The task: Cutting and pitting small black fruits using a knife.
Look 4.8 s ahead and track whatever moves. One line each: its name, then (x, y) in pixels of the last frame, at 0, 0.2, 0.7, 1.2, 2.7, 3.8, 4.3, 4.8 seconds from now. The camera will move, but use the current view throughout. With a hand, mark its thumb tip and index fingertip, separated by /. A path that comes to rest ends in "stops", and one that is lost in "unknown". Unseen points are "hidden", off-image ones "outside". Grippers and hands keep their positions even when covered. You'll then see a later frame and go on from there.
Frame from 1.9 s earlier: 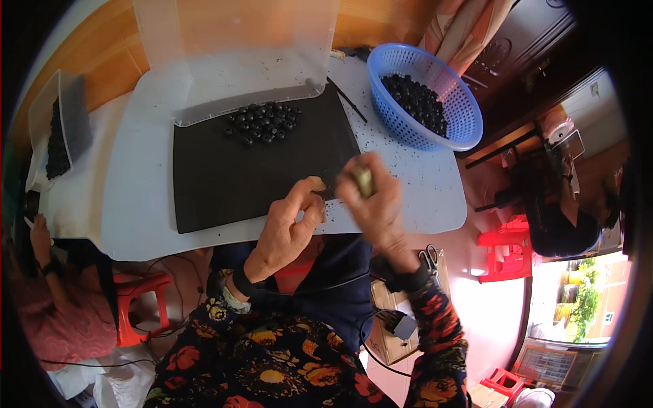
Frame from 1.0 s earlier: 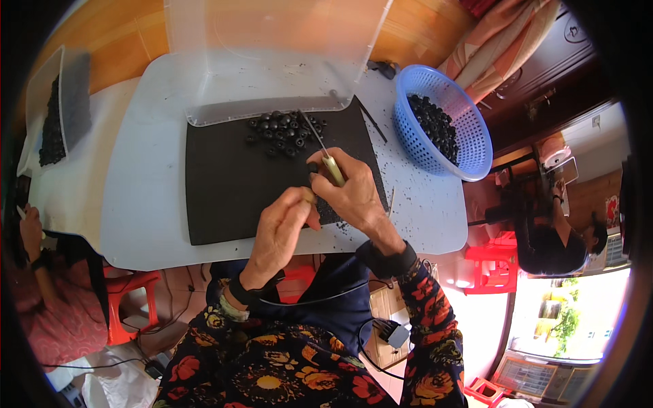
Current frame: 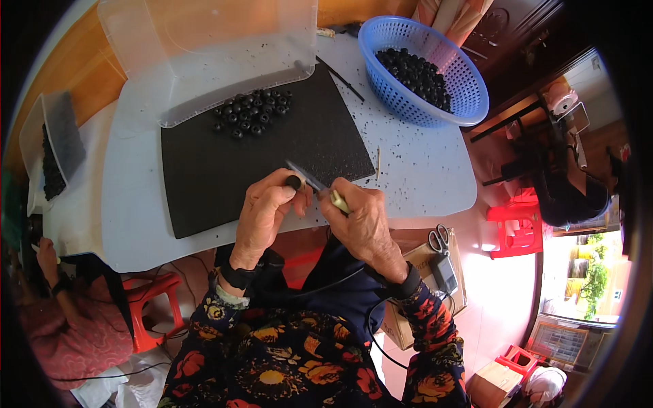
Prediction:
small knife with pale green handle: (325, 191) (319, 200) (317, 200) (324, 174) (327, 200) (354, 173) (353, 171) (324, 204)
small black fruit: (293, 183) (298, 185) (299, 187) (303, 212) (307, 189) (307, 191) (308, 191) (303, 186)
left hand: (288, 189)/(307, 190) (292, 192)/(311, 189) (292, 194)/(312, 194) (299, 219)/(314, 219) (302, 193)/(321, 199) (306, 198)/(319, 193) (308, 197)/(317, 185) (301, 192)/(314, 184)
right hand: (322, 201)/(338, 202) (314, 210)/(333, 206) (314, 210)/(327, 200) (324, 191)/(338, 187) (326, 204)/(335, 200) (329, 183)/(335, 198) (318, 185)/(319, 195) (314, 215)/(333, 210)

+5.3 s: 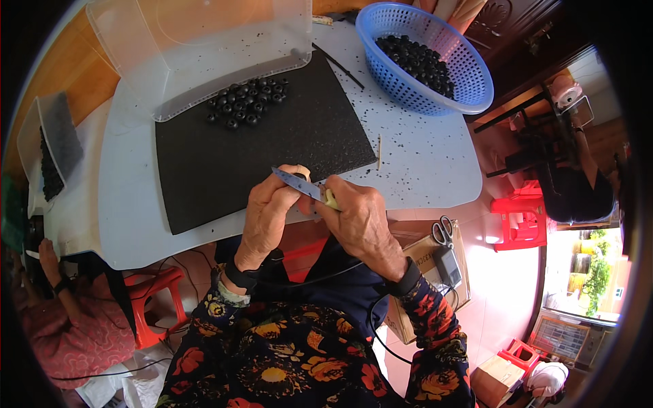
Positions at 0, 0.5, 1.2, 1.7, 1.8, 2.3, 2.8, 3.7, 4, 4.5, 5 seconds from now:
small knife with pale green handle: (320, 194) (341, 176) (299, 113) (266, 118) (285, 117) (310, 162) (308, 172) (323, 184) (320, 192) stops
small black fruit: hidden hidden hidden (265, 126) (273, 132) (294, 162) (294, 168) (292, 177) (299, 177) stops
left hand: (293, 184)/(309, 184) (301, 189)/(314, 181) (275, 175)/(282, 160) (276, 174)/(289, 168) (274, 172)/(287, 168) (287, 176)/(301, 179) (286, 176)/(301, 180) (290, 181)/(309, 184) (298, 184)/(313, 183) stops
right hand: (315, 203)/(331, 196) (318, 188)/(324, 178) (294, 122)/(296, 108) (268, 134)/(273, 127) (278, 137)/(277, 128) (298, 170)/(295, 151) (303, 178)/(299, 153) (319, 198)/(334, 191) (315, 200)/(330, 193) stops

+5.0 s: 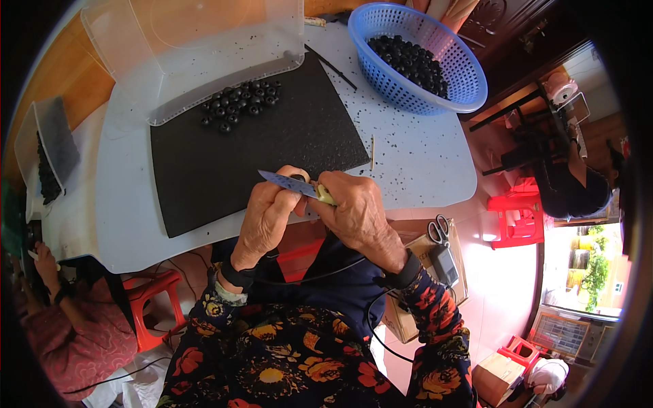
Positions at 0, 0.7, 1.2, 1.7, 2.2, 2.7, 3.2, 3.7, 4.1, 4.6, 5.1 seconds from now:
small knife with pale green handle: (313, 191) (331, 162) (324, 192) (316, 198) (353, 176) (344, 179) (328, 178) (412, 67) (254, 111) (311, 111) (327, 172)
small black fruit: (297, 180) (304, 202) (300, 186) (304, 187) (302, 196) (306, 196) (308, 187) hidden hidden hidden hidden
small black fruit: hidden hidden hidden hidden hidden hidden hidden hidden hidden (287, 140) (295, 189)
left hand: (295, 189)/(308, 188) (302, 212)/(314, 211) (299, 195)/(309, 188) (300, 194)/(308, 186) (303, 204)/(313, 197) (305, 204)/(313, 189) (308, 198)/(310, 180) (279, 179)/(279, 160) (279, 184)/(281, 167) (273, 175)/(278, 165) (293, 197)/(310, 193)
right hand: (310, 202)/(322, 194) (329, 171)/(340, 179) (317, 204)/(332, 202) (311, 209)/(325, 201) (330, 180)/(336, 193) (313, 191)/(318, 205) (306, 190)/(317, 194) (379, 66)/(396, 55) (258, 120)/(261, 110) (289, 136)/(295, 136) (298, 188)/(296, 183)

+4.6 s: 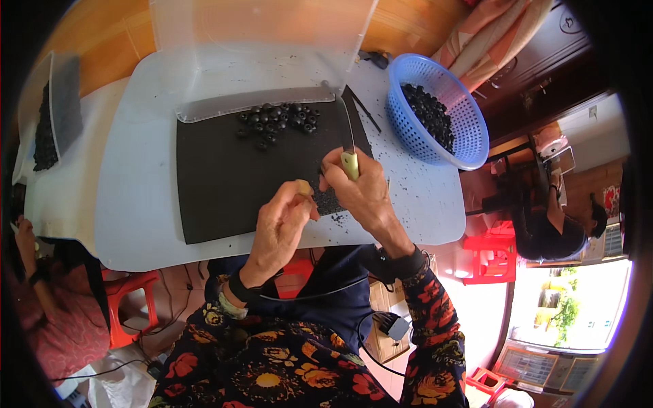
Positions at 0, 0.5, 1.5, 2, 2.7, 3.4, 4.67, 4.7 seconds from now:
small knife with pale green handle: (350, 150) (359, 208) (339, 247) (340, 246) (340, 243) (343, 247) stops
small black fruit: (322, 170) (329, 218) (332, 236) (329, 232) (328, 232) (333, 235) stops
left hand: (308, 201)/(311, 193) (329, 226)/(339, 223) (331, 245)/(338, 246) (327, 242)/(331, 247) (325, 243)/(328, 247) (332, 244)/(335, 247) (331, 249)/(335, 247) (330, 249)/(333, 245)
right hand: (326, 168)/(330, 169) (334, 218)/(330, 212) (335, 257)/(350, 252) (340, 253)/(351, 249) (339, 248)/(351, 246) (339, 256)/(346, 247) (340, 259)/(354, 254) (338, 260)/(353, 254)

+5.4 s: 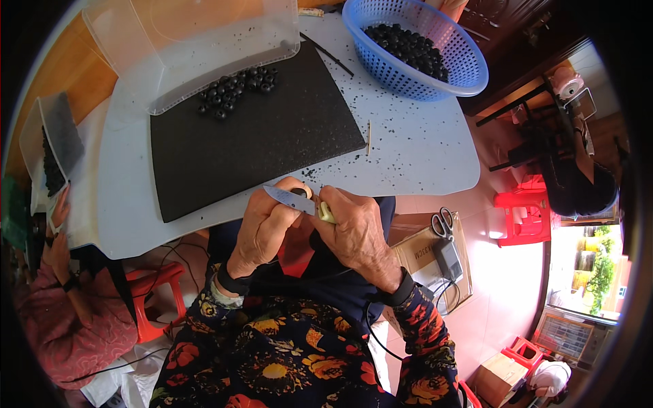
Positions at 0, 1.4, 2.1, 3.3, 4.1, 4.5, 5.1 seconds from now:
small knife with pale green handle: (314, 208) (414, 59) (267, 91) (329, 177) (313, 196) (312, 198) (359, 169)
small black fruit: hidden hidden hidden (289, 175) (298, 181) (296, 181) (300, 199)
left hand: (295, 205)/(305, 204) (267, 168)/(270, 151) (273, 168)/(273, 152) (287, 181)/(302, 176) (294, 190)/(307, 175) (293, 190)/(308, 177) (299, 206)/(317, 195)
right hand: (307, 217)/(325, 206) (389, 66)/(400, 59) (274, 101)/(277, 90) (321, 191)/(336, 192) (303, 210)/(325, 200) (307, 213)/(325, 203) (343, 181)/(347, 189)

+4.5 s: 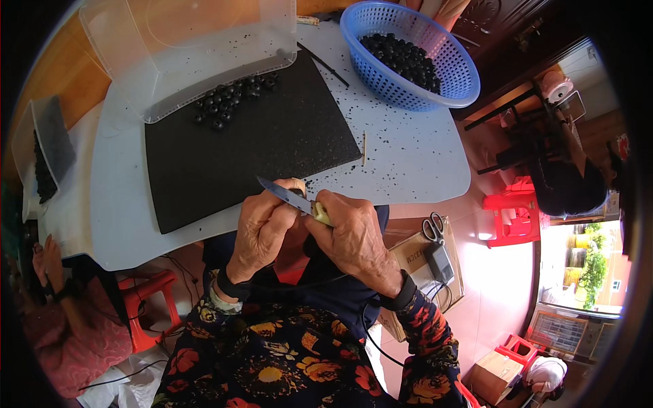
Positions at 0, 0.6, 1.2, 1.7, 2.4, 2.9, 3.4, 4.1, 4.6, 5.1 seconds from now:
small knife with pale green handle: (310, 208) (355, 180) (314, 210) (346, 190) (419, 57) (214, 130) (297, 129) (339, 167) (320, 206) (317, 202)
small black fruit: (295, 193) (300, 211) (298, 197) (295, 199) hidden hidden hidden hidden hidden hidden
small black fruit: hidden hidden hidden hidden hidden hidden (285, 163) (291, 179) (294, 187) (300, 188)
left hand: (292, 202)/(306, 188) (300, 218)/(317, 206) (293, 206)/(308, 192) (293, 208)/(310, 204) (261, 171)/(273, 166) (283, 189)/(288, 182) (275, 181)/(284, 182) (289, 186)/(305, 180) (293, 187)/(307, 187) (296, 194)/(310, 191)
right hand: (305, 223)/(323, 213) (339, 191)/(343, 199) (309, 226)/(326, 215) (327, 202)/(332, 200) (388, 63)/(401, 58) (228, 133)/(216, 123) (287, 162)/(284, 150) (315, 178)/(320, 174) (312, 215)/(332, 206) (312, 211)/(326, 202)

